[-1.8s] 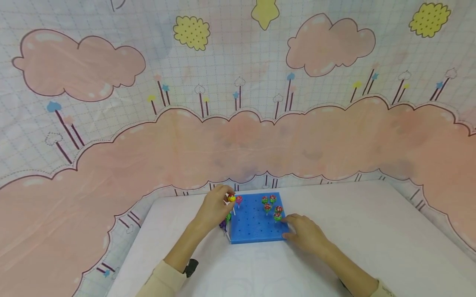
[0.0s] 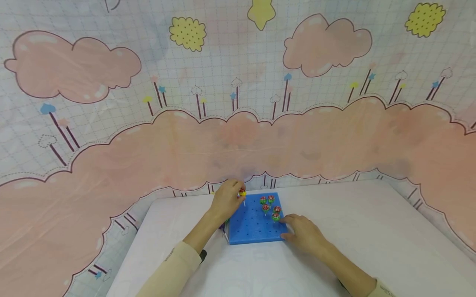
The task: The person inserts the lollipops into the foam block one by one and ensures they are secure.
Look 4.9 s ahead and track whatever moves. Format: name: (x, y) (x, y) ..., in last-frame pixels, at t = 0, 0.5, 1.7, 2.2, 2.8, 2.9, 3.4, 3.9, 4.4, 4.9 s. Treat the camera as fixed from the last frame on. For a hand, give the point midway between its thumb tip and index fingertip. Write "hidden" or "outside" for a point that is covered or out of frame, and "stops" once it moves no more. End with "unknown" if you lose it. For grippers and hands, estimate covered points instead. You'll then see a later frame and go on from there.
left hand: (240, 194) (240, 194) (241, 198) (242, 197) (232, 194) (228, 196) (217, 213) (210, 220) (209, 222) (207, 222)

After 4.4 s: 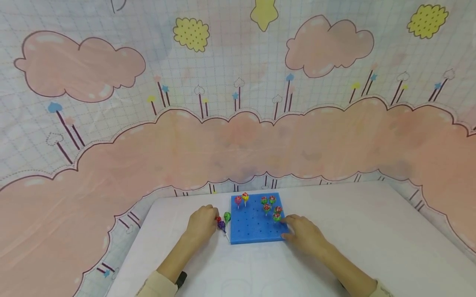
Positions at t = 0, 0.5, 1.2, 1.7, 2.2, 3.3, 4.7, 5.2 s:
red lollipop: (218, 219) (216, 220) (217, 220) (214, 215) (214, 210) (222, 204) (241, 200) (242, 200)
left hand: (211, 221) (209, 221) (212, 221) (210, 214) (211, 210) (220, 205) (239, 202) (241, 200)

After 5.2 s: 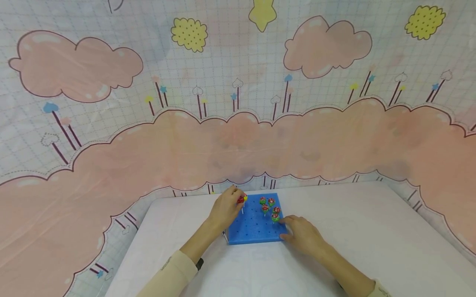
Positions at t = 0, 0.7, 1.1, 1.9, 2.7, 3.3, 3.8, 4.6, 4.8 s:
left hand: (239, 201) (241, 202) (241, 203) (241, 203) (227, 210) (217, 219) stops

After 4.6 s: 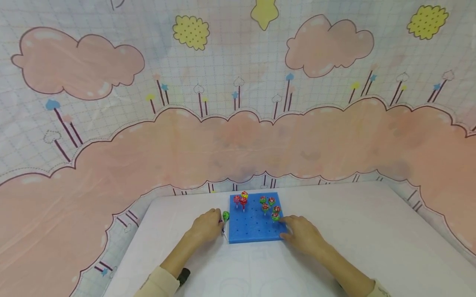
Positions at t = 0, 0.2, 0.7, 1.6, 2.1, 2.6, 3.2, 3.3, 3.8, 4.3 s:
purple lollipop: (221, 222) (221, 221) (220, 218) (224, 210) (231, 206) (236, 205) (238, 205) stops
left hand: (217, 222) (217, 221) (218, 218) (223, 210) (229, 207) (233, 206) (235, 206) (236, 206) (238, 207) (240, 207)

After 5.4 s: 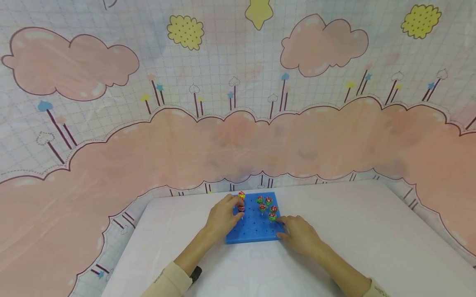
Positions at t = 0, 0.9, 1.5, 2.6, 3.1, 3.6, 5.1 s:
green lollipop: hidden hidden (223, 217) (223, 216) (221, 212) (221, 212) (233, 209)
left hand: (239, 210) (235, 205) (220, 208) (220, 217) (219, 214) (218, 212) (232, 210)

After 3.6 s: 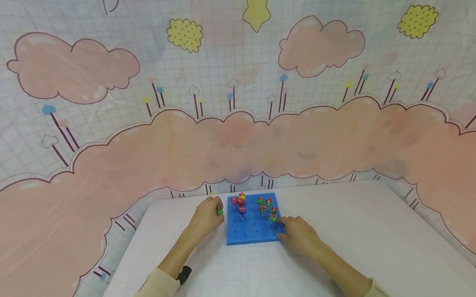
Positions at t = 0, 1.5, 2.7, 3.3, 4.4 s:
green lollipop: (220, 212) (232, 209) (243, 208) (244, 206) hidden
left hand: (218, 213) (232, 210) (240, 208) (243, 206) unknown

